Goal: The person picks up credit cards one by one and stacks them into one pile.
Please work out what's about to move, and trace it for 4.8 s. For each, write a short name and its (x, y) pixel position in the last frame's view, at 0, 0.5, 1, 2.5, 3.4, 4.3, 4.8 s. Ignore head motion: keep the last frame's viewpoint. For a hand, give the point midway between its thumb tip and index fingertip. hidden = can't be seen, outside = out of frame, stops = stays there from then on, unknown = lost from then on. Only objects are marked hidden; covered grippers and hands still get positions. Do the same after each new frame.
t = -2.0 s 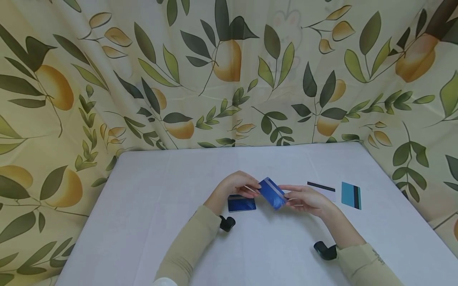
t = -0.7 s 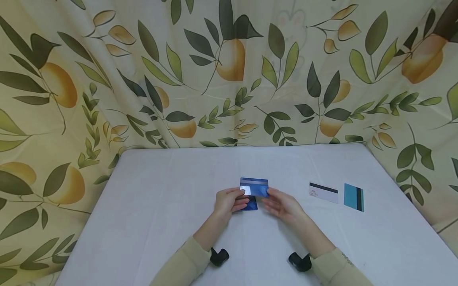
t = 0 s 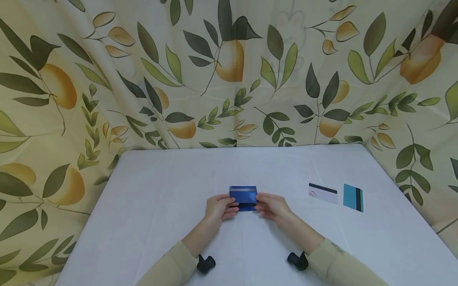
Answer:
left hand: (241, 197) (238, 201) (237, 202) (239, 202) (239, 203) (237, 201) (251, 194)
right hand: (264, 195) (263, 198) (262, 198) (262, 200) (262, 200) (264, 197) (285, 188)

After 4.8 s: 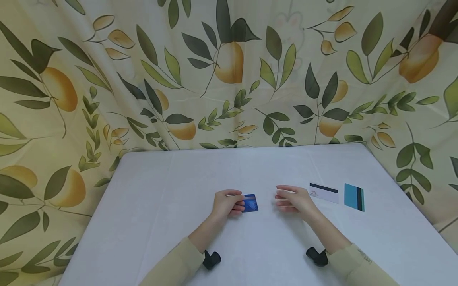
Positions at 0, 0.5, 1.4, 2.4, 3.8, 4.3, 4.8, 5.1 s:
left hand: (251, 195) (275, 190) (305, 185) (313, 179) (314, 181) (313, 185) stops
right hand: (286, 188) (310, 186) (343, 187) (354, 190) (355, 193) (351, 195) (344, 197) (342, 196)

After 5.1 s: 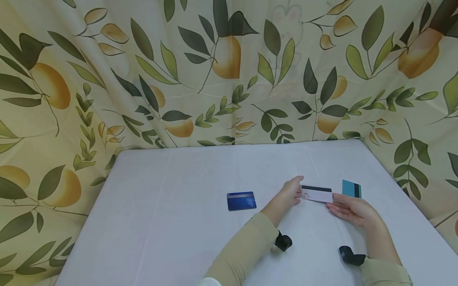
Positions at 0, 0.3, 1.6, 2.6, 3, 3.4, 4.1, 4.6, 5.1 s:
white card with black stripe: (316, 194) (318, 193) (308, 188) (279, 182) (267, 184) (253, 188) (242, 195) (240, 199) (239, 200)
left hand: (311, 182) (310, 184) (308, 188) (277, 183) (266, 185) (252, 190) (241, 195) (238, 197) (237, 198)
right hand: (340, 193) (337, 195) (328, 190) (302, 184) (290, 186) (275, 189) (264, 194) (262, 196) (261, 196)

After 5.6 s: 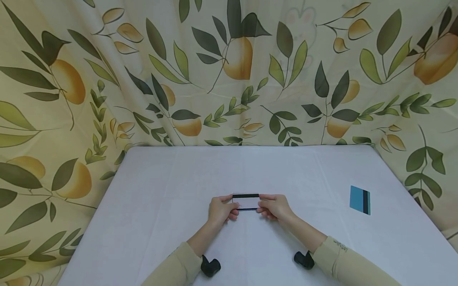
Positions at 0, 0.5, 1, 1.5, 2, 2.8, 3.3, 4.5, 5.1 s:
left hand: (243, 199) (244, 200) (244, 199) (243, 199) (245, 197) (283, 193) (302, 193) (343, 190) (353, 195)
right hand: (267, 199) (266, 200) (266, 201) (267, 200) (278, 196) (313, 194) (342, 194) (389, 198) (386, 199)

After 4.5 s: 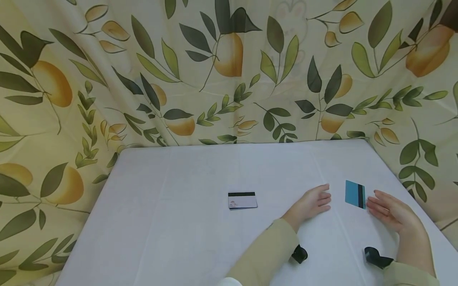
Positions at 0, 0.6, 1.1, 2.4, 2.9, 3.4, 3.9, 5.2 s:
teal card with black stripe: (355, 194) (355, 194) (351, 192) (339, 197) (334, 198) (331, 200) (325, 201) (311, 190)
left hand: (337, 186) (348, 191) (348, 191) (334, 189) (333, 193) (331, 194) (326, 198) (312, 195)
right hand: (383, 192) (381, 193) (378, 193) (366, 196) (360, 198) (355, 200) (345, 202) (327, 196)

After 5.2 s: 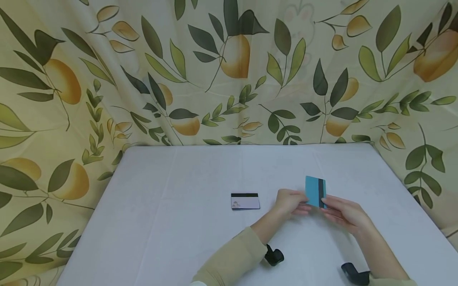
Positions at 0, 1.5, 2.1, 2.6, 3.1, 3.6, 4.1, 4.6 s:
teal card with black stripe: (316, 192) (284, 214) (279, 199) (264, 187) (251, 194) (245, 196) (244, 199) (244, 200)
left hand: (316, 197) (280, 202) (272, 193) (258, 187) (246, 194) (240, 197) stops
right hand: (332, 199) (300, 213) (297, 193) (286, 190) (273, 195) (265, 197) stops

